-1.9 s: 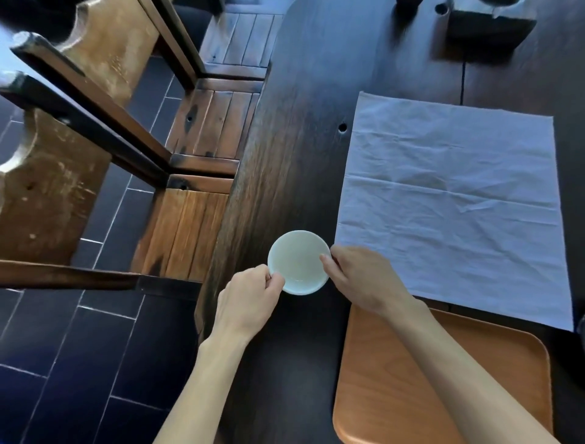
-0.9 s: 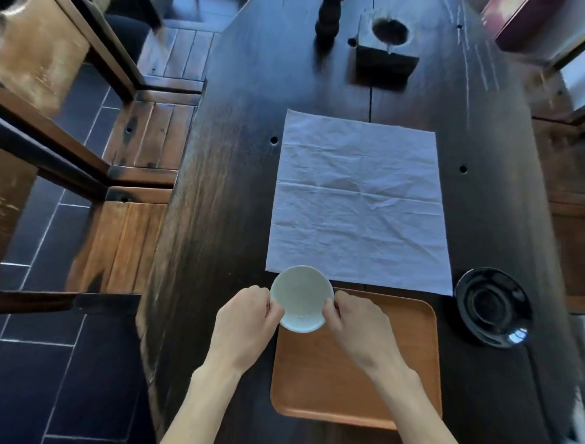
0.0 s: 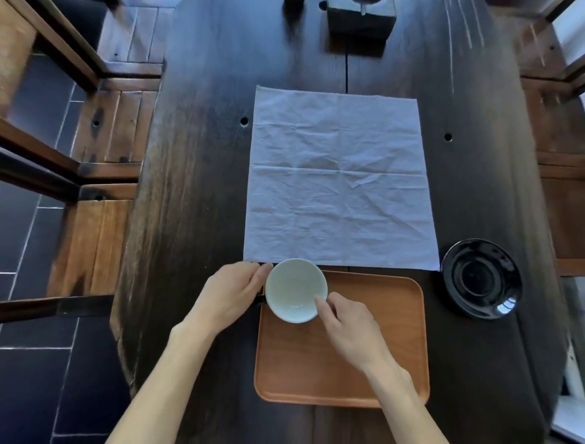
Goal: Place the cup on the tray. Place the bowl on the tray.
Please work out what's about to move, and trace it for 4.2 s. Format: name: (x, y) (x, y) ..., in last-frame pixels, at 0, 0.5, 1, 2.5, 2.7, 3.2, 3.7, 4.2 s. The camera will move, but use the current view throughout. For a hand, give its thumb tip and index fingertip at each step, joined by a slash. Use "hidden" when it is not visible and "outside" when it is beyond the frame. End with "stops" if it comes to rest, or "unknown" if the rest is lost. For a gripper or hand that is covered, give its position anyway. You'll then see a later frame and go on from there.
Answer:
left hand: (267, 261)/(254, 288) (297, 255)/(280, 258) (271, 271)/(256, 290) (256, 284)/(241, 304) (260, 278)/(241, 300) (260, 281)/(237, 302) (355, 303)/(341, 318) (441, 294)/(428, 303)
right hand: (319, 294)/(333, 322) (314, 306)/(309, 340) (321, 280)/(337, 309) (325, 262)/(339, 284) (335, 280)/(332, 284) (339, 285)/(338, 291) (430, 321)/(430, 339) (524, 354)/(523, 373)

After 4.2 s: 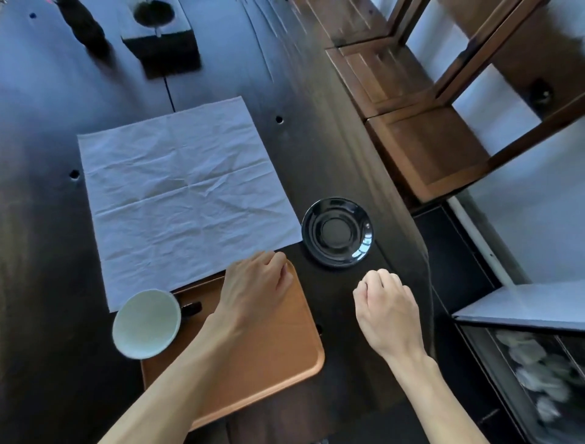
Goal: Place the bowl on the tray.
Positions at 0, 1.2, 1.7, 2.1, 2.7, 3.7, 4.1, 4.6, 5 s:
shallow glossy black bowl: (337, 233) (339, 232) (311, 247) (279, 288) (268, 296) (265, 300) stops
left hand: (281, 264)/(273, 277) (304, 225)/(298, 239) (271, 246)/(273, 262) (237, 297)/(243, 313) (228, 304)/(228, 325) (231, 311)/(226, 329) (228, 298)/(226, 312) (234, 315)/(224, 335) (223, 304)/(221, 321)
right hand: (368, 283)/(370, 300) (375, 232)/(381, 245) (353, 240)/(356, 261) (316, 275)/(323, 292) (305, 284)/(315, 299) (301, 274)/(313, 295) (305, 299)/(312, 320) (301, 283)/(312, 302) (305, 303)/(311, 325)

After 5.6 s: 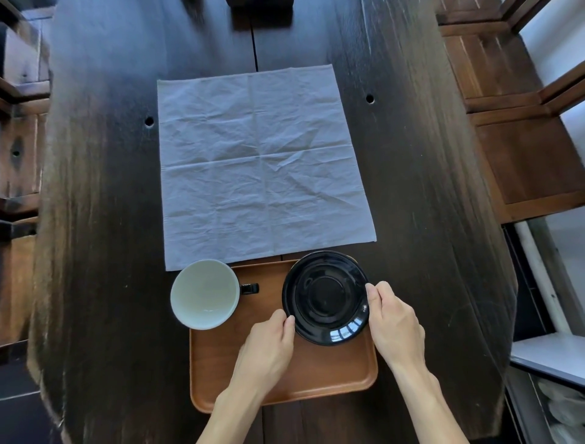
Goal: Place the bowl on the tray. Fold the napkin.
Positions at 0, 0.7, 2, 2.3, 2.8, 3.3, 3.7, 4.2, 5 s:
white cloth napkin: (261, 157) (261, 157) (261, 157) (261, 157) (266, 171) (267, 172) (268, 153) (261, 108) (254, 103)
left hand: (292, 313)/(284, 337) (282, 289)/(275, 318) (184, 87)/(174, 98) (184, 81)/(176, 93) (164, 84)/(154, 77) (164, 88)/(157, 85) (165, 60)/(162, 61) outside (115, 45)/(119, 41)
right hand: (373, 286)/(378, 309) (398, 270)/(406, 293) (294, 84)/(304, 100) (303, 68)/(311, 78) (322, 69)/(329, 65) (325, 71)/(331, 70) (331, 48)/(336, 44) outside (372, 6)/(372, 22)

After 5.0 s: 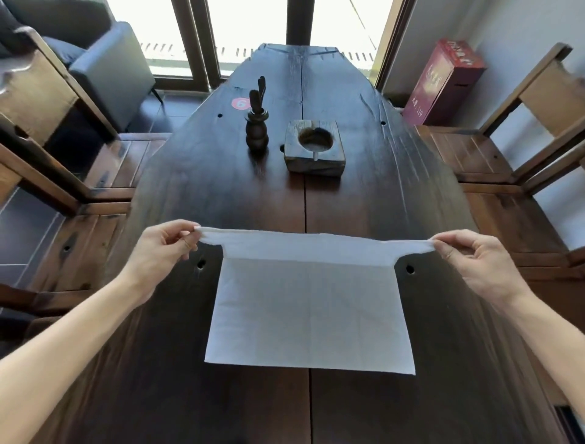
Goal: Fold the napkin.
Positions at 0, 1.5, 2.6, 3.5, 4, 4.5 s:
white cloth napkin: (309, 288) (312, 317) (313, 319) (313, 319) (315, 314) (314, 313)
left hand: (200, 234)/(205, 232) (209, 370)/(217, 361) (294, 270)/(304, 268) (315, 270)/(312, 268) (312, 264)/(313, 257) (305, 270)/(320, 261)
right hand: (432, 244)/(428, 246) (420, 371)/(413, 368) (384, 302)/(390, 302) (306, 342)/(319, 352) (314, 354)/(326, 363) (313, 352)/(326, 356)

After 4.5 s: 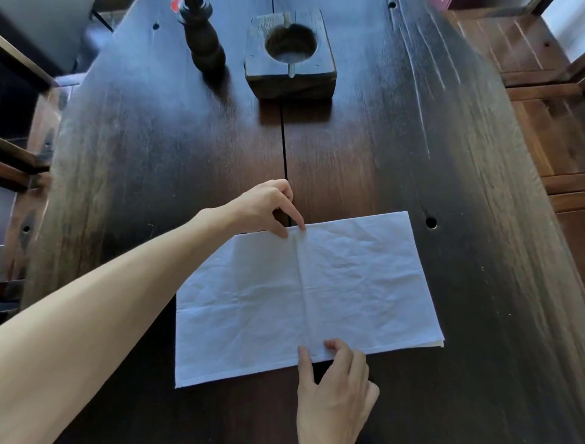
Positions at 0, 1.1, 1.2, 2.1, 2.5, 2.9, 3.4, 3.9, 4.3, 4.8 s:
white cloth napkin: (304, 292) (318, 293) (314, 298) (276, 237) (290, 307) (296, 318) (295, 320) (293, 317) (286, 313) (288, 312)
left hand: (288, 239)/(307, 225) (268, 229)/(267, 226) (261, 227)/(260, 224) (174, 224)/(169, 220) (221, 374)/(216, 373) (232, 400)/(225, 394) (237, 270)/(227, 280) (225, 271)/(221, 279) (216, 272)/(206, 265) (223, 268)/(214, 264)
right hand: (302, 348)/(321, 347) (382, 317)/(385, 320) (397, 308)/(400, 310) (378, 256)/(377, 246) (366, 372)/(358, 373) (364, 388)/(361, 394) (355, 265)/(356, 266) (346, 254)/(351, 262) (331, 250)/(340, 241) (331, 244)/(335, 244)

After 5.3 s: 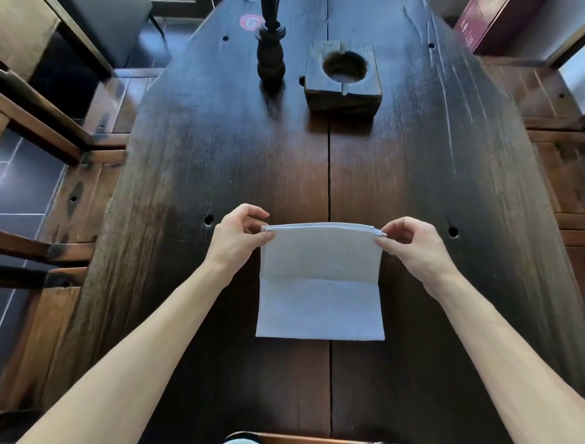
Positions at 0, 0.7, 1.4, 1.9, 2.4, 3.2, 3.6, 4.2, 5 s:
white cloth napkin: (321, 281) (320, 312) (317, 313) (320, 311) (320, 311) (331, 311) (299, 311) (306, 308) (301, 313)
left hand: (274, 233)/(268, 220) (258, 331)/(261, 327) (305, 311)/(308, 285) (281, 324)/(280, 282) (272, 321)/(270, 288) (280, 330)/(273, 287) (280, 329)/(273, 287) (274, 326)/(269, 288) (293, 331)/(287, 287)
right hand: (375, 240)/(380, 235) (385, 333)/(383, 334) (332, 318)/(325, 301) (361, 327)/(361, 295) (370, 308)/(382, 316) (377, 303)/(384, 303) (297, 320)/(308, 315) (284, 310)/(280, 307) (317, 320)/(312, 285)

